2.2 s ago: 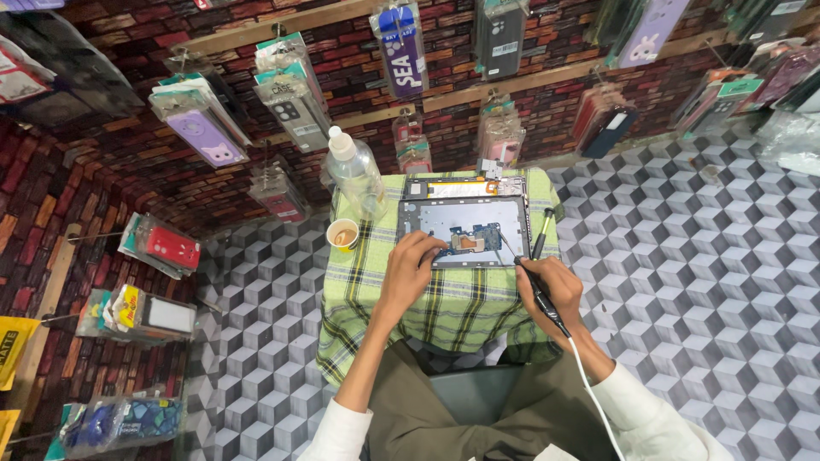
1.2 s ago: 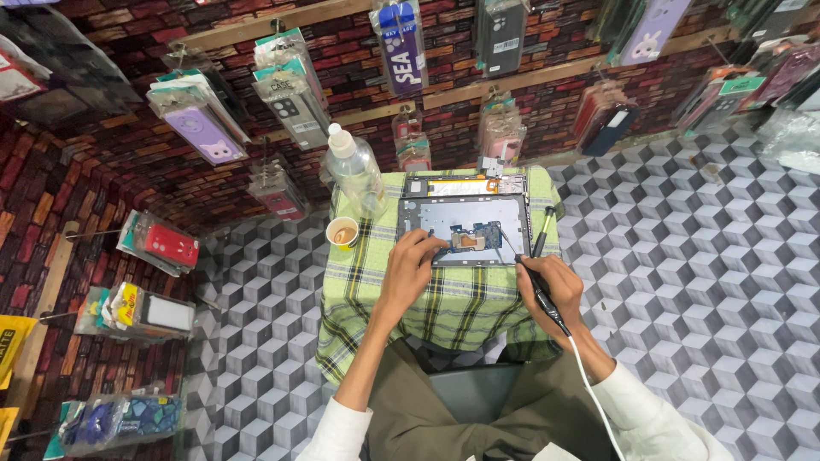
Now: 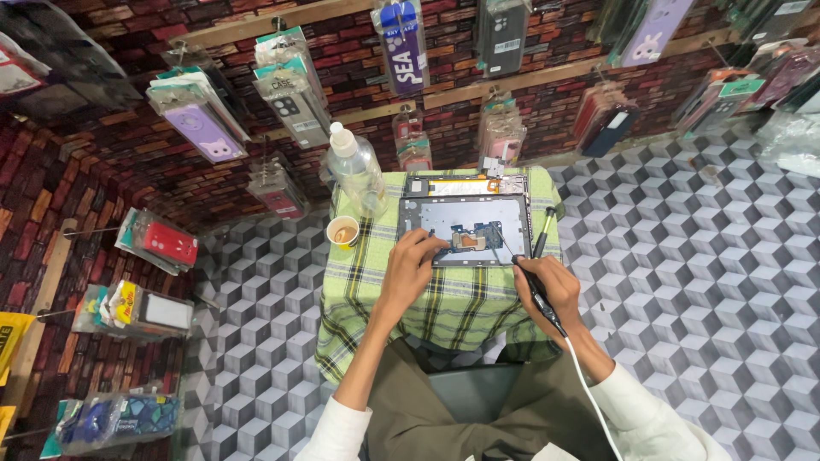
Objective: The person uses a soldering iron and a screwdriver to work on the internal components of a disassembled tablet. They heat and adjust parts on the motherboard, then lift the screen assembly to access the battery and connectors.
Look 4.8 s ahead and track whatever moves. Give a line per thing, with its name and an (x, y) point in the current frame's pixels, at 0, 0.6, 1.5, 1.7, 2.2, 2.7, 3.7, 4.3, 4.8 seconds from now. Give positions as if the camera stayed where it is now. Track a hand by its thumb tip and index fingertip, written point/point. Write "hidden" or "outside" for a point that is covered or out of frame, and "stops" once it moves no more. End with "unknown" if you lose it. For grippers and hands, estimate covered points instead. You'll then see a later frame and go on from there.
black soldering iron with white cord: (537, 296) (537, 296) (538, 296) (538, 296) (527, 298) (521, 299) (521, 302) (516, 303) (504, 302)
right hand: (516, 267)/(522, 264) (515, 269)/(521, 265) (517, 268)/(522, 266) (517, 267)/(522, 265) (507, 274)/(511, 270) (501, 277)/(502, 268) (502, 278)/(504, 268) (494, 280)/(497, 270) (480, 280)/(483, 268)

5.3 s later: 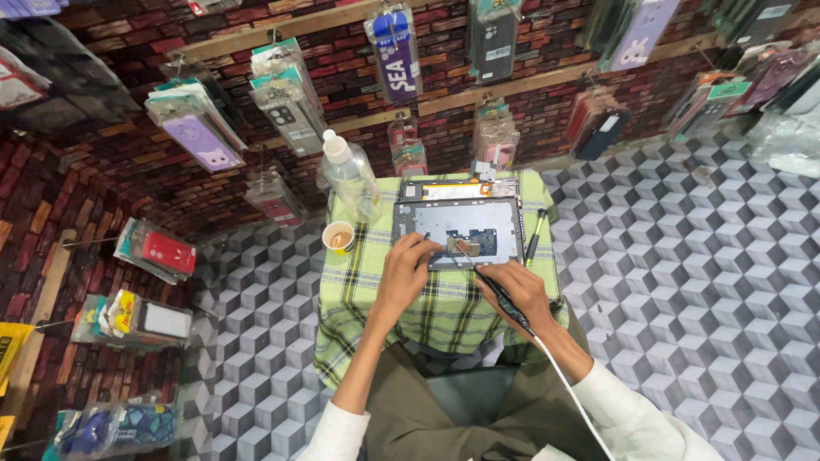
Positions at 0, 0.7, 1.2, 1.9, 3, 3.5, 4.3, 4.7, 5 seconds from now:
black soldering iron with white cord: (504, 300) (684, 338) (666, 406) hidden hidden hidden hidden hidden hidden
blue tablet motherboard: (468, 243) (468, 243) (468, 243) (468, 243) (487, 256) (536, 172) (544, 222) (538, 217) (547, 212)
left hand: (429, 256)/(438, 249) (428, 256)/(438, 250) (430, 255)/(438, 250) (428, 252)/(434, 243) (446, 250)/(439, 227) (408, 260)/(404, 250) (504, 305)/(503, 294) (518, 314)/(517, 301) (519, 308)/(515, 293)
right hand: (480, 282)/(483, 270) (655, 326)/(660, 314) (663, 408)/(644, 389) (671, 374)/(645, 344) (503, 267)/(500, 258) (536, 192)/(540, 181) (529, 227)/(546, 215) (528, 230)/(537, 212) (532, 226)/(542, 210)

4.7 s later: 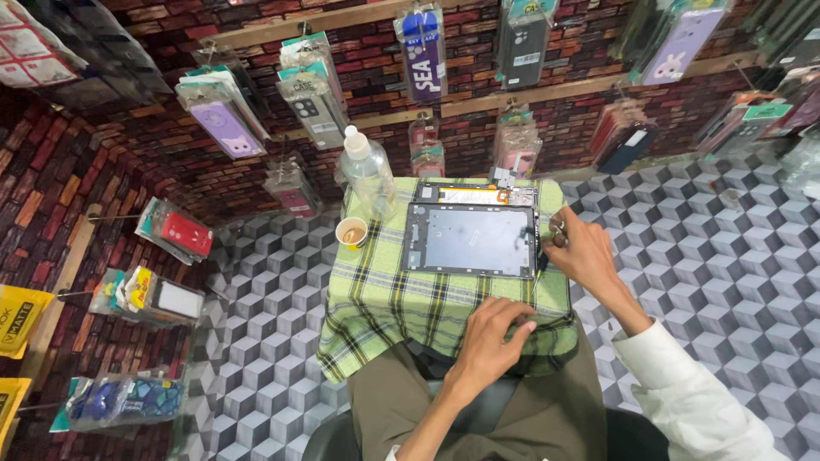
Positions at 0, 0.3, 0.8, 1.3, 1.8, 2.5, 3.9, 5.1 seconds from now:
blue tablet motherboard: (559, 230) (569, 226) (507, 271) (552, 196) (538, 184) (555, 201) (590, 244) (619, 239)
green and black screwdriver: (545, 256) (552, 260) (501, 313) (425, 277) (404, 267) (411, 265) (468, 297) (484, 262)
gray tablet back cover: (469, 239) (469, 239) (469, 239) (469, 239) (469, 239) (477, 261) (464, 268) (462, 237)
tablet screen assembly with battery: (475, 196) (475, 196) (475, 196) (475, 196) (472, 196) (483, 212) (507, 237) (536, 253)
left hand: (529, 326)/(530, 313) (531, 320)/(529, 305) (506, 309)/(502, 292) (432, 284)/(429, 281) (408, 269)/(393, 255) (421, 271)/(404, 262) (461, 308)/(456, 297) (476, 271)/(479, 262)
right hand: (547, 242)/(557, 225) (552, 239)/(564, 223) (500, 288)/(504, 266) (541, 199)/(550, 187) (535, 192)/(539, 178) (547, 218)/(554, 199) (565, 258)/(581, 253) (590, 246)/(608, 239)

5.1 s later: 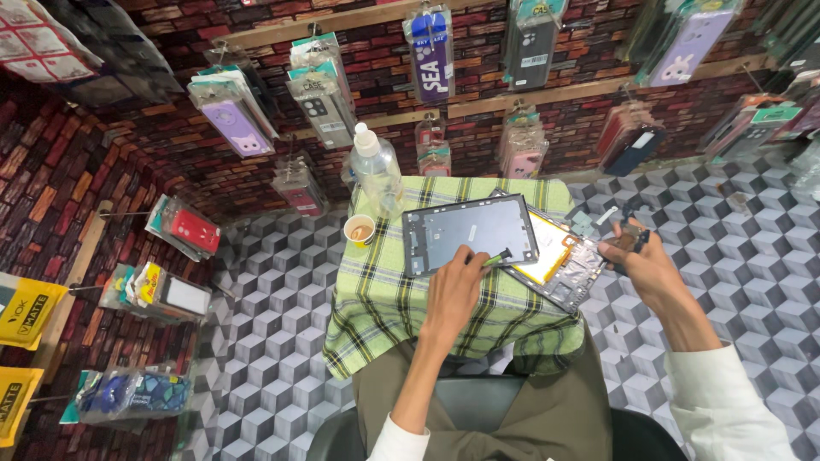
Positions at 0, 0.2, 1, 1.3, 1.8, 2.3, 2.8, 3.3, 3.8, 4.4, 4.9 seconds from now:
blue tablet motherboard: (628, 238) (649, 239) (719, 270) (708, 276) (596, 234) (565, 219) (552, 221) (573, 234) (604, 267) (586, 274) (561, 269)
green and black screwdriver: (492, 260) (502, 256) (521, 229) (515, 230) (462, 254) (463, 278) (460, 283) (453, 289) (451, 284) stops
gray tablet back cover: (469, 236) (475, 229) (492, 201) stops
tablet screen assembly with battery: (543, 252) (560, 256) (603, 291) (597, 308) (523, 289) (507, 279) (501, 282) (497, 280) stops
left hand: (483, 269)/(486, 260) (476, 271)/(496, 249) (488, 241)/(513, 227) (506, 239)/(511, 226) (477, 290)/(471, 252) (471, 334)/(468, 272) (467, 332)/(463, 274) (463, 330)/(456, 278) (460, 321)/(449, 269) stops
right hand: (598, 246)/(616, 239) (620, 249)/(638, 239) (684, 285)/(699, 267) (674, 292)/(684, 275) (576, 253)/(583, 241) (551, 234)/(560, 221) (545, 238)/(557, 219) (561, 237)/(565, 233) (590, 275)/(589, 258) (580, 287)/(585, 248) (557, 297)/(557, 247)

